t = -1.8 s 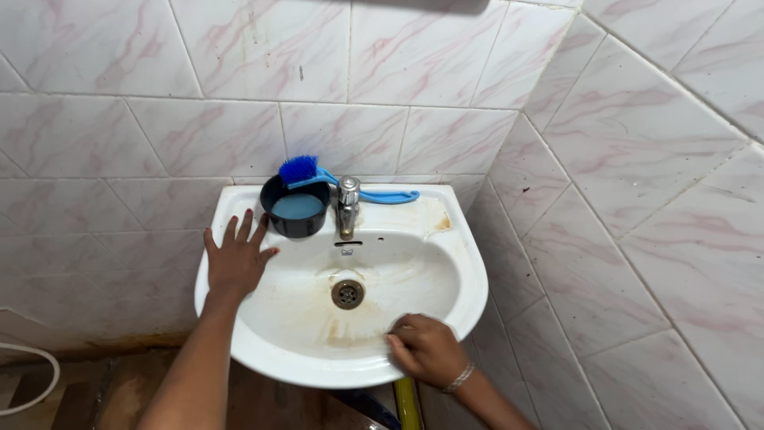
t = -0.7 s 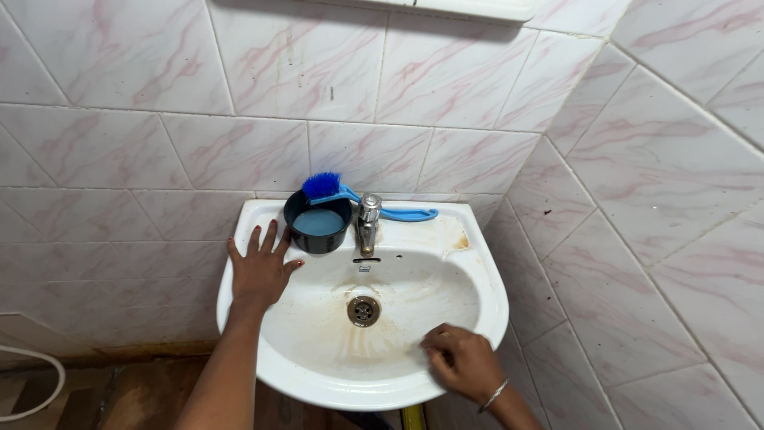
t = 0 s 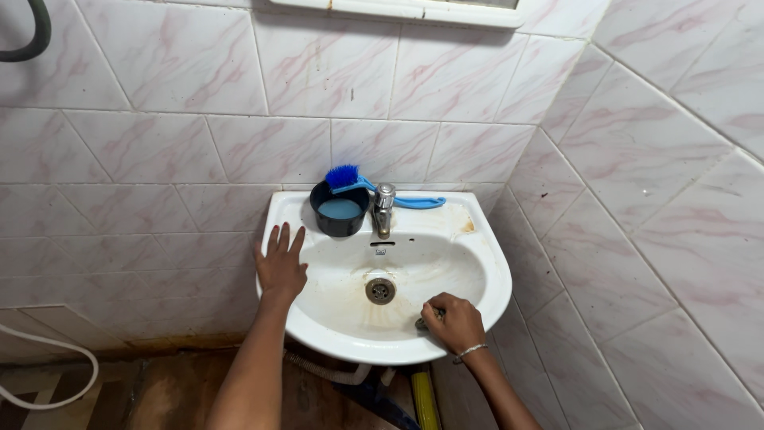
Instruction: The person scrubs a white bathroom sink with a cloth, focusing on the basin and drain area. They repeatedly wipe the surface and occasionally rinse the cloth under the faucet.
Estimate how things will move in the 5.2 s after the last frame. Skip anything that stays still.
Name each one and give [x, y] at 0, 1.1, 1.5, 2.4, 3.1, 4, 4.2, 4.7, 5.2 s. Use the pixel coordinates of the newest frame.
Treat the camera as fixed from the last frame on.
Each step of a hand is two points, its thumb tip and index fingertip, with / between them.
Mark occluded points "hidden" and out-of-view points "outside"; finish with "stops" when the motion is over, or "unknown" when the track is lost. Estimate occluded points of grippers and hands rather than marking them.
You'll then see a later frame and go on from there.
crumpled green-brown cloth: [427, 320] hidden hidden [452, 319] [434, 318] [394, 328] [341, 332] [430, 313] [389, 334]
left hand: [304, 267]/[301, 229] [307, 294]/[286, 248] [310, 291]/[284, 248] [312, 292]/[292, 249] [309, 290]/[294, 250] [305, 289]/[294, 248] [306, 289]/[295, 249] [305, 284]/[293, 246] [306, 281]/[295, 244]
right hand: [426, 310]/[430, 313] [388, 341]/[387, 346] [385, 334]/[390, 344] [449, 321]/[450, 321] [430, 304]/[442, 306] [382, 331]/[383, 314] [352, 340]/[346, 334] [432, 319]/[421, 303] [388, 335]/[394, 338]

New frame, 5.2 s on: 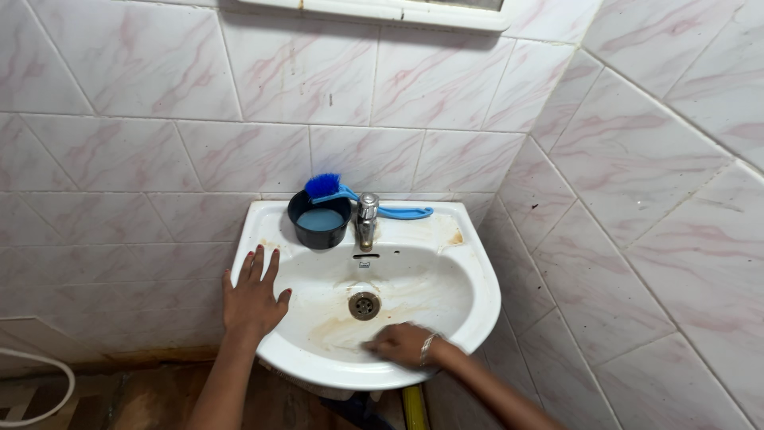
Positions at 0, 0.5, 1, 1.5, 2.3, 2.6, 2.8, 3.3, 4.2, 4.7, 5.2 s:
crumpled green-brown cloth: [372, 346] [341, 345] [336, 348] [328, 352] [460, 247] [453, 243] [464, 274] [450, 252] [444, 248] [462, 303] [456, 251]
left hand: [287, 292]/[275, 252] [284, 290]/[275, 253] [281, 288]/[273, 252] [282, 288]/[274, 251] [279, 278]/[277, 245] [277, 277]/[277, 245] [280, 277]/[278, 246] [289, 279]/[278, 243] [295, 279]/[283, 244] stops
right hand: [371, 349]/[379, 351] [341, 356]/[330, 342] [442, 326]/[445, 327] [320, 358]/[327, 363] [464, 253]/[458, 238] [456, 245]/[447, 243] [467, 287]/[465, 268] [454, 252]/[447, 240] [447, 242]/[446, 226] [468, 311]/[464, 283] [459, 250]/[475, 236]

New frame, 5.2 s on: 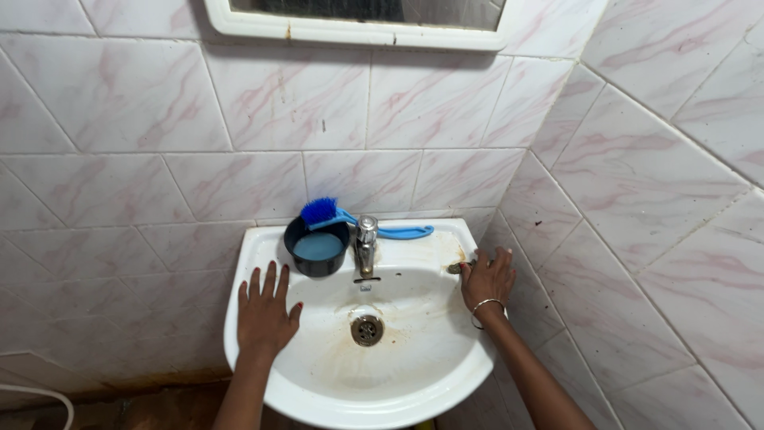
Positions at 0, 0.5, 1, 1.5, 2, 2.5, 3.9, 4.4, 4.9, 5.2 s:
crumpled green-brown cloth: [461, 268] [382, 247] [450, 261] [457, 296] [440, 326] [408, 358] [404, 308] [330, 370] [432, 340] [314, 374]
right hand: [463, 266]/[479, 252] [376, 256]/[386, 246] [455, 278]/[460, 265] [467, 304]/[455, 281] [440, 342]/[444, 341] [421, 367]/[410, 367] [424, 326]/[402, 308] [338, 384]/[322, 372] [436, 357]/[448, 353] [321, 386]/[315, 379]

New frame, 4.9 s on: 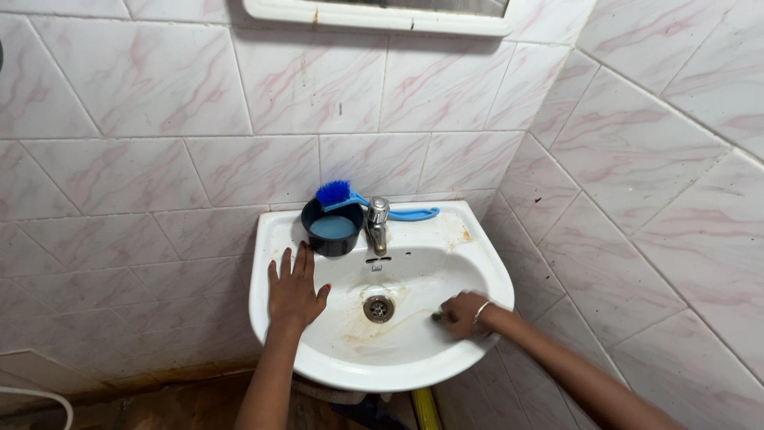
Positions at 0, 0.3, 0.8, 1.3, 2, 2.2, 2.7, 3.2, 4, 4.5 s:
crumpled green-brown cloth: [443, 317] [338, 350] [478, 312] [473, 302] [382, 357] [427, 344] [310, 344] [332, 356] [376, 361] [290, 293]
left hand: [327, 287]/[308, 248] [328, 287]/[309, 250] [326, 285]/[307, 250] [330, 286]/[308, 251] [332, 309]/[310, 269] [336, 309]/[312, 271] [326, 288]/[309, 263] [352, 329]/[323, 284] [395, 371]/[385, 348] [299, 297]/[296, 268]
right hand: [449, 331]/[460, 326] [349, 358]/[340, 354] [475, 326]/[463, 308] [482, 312]/[473, 302] [389, 373]/[384, 364] [429, 358]/[426, 349] [305, 364]/[332, 306] [431, 336]/[440, 322] [461, 299]/[466, 293] [459, 297]/[476, 263]

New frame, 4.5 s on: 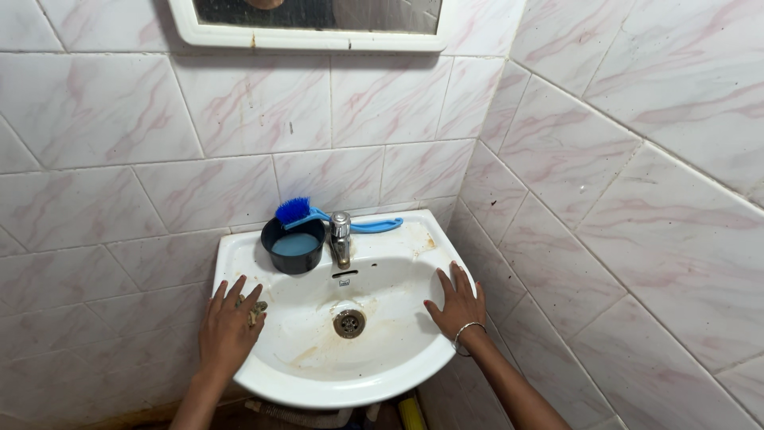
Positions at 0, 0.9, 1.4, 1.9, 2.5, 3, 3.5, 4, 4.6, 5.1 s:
crumpled green-brown cloth: [254, 312] [252, 282] [247, 276] [256, 270] [309, 348] [331, 333] [313, 328] [330, 351] [306, 328] [316, 340]
left hand: [264, 315]/[260, 287] [263, 287]/[237, 261] [254, 268]/[217, 243] [259, 270]/[249, 259] [373, 370]/[372, 362] [317, 348]/[326, 313] [301, 346]/[314, 323] [319, 361]/[330, 358] [307, 340]/[311, 340] [314, 359]/[326, 336]
right hand: [427, 303]/[441, 269] [429, 301]/[437, 285] stops

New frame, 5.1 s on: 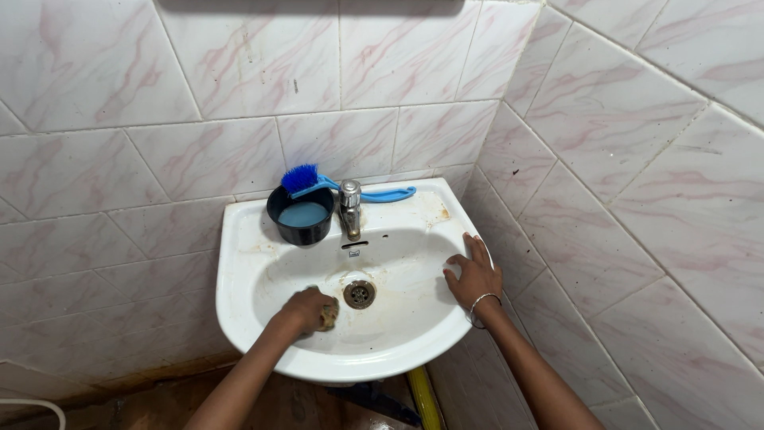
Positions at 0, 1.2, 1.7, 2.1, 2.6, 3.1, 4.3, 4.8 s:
crumpled green-brown cloth: [325, 313] [353, 333] [358, 333] [343, 333] [386, 332] [368, 334] [320, 329] [362, 335]
left hand: [322, 332]/[334, 309] [352, 344]/[362, 325] [355, 348]/[365, 327] [341, 349]/[352, 324] [387, 345]/[387, 330] [370, 347]/[373, 323] [318, 329]/[319, 325] [363, 343]/[362, 328]

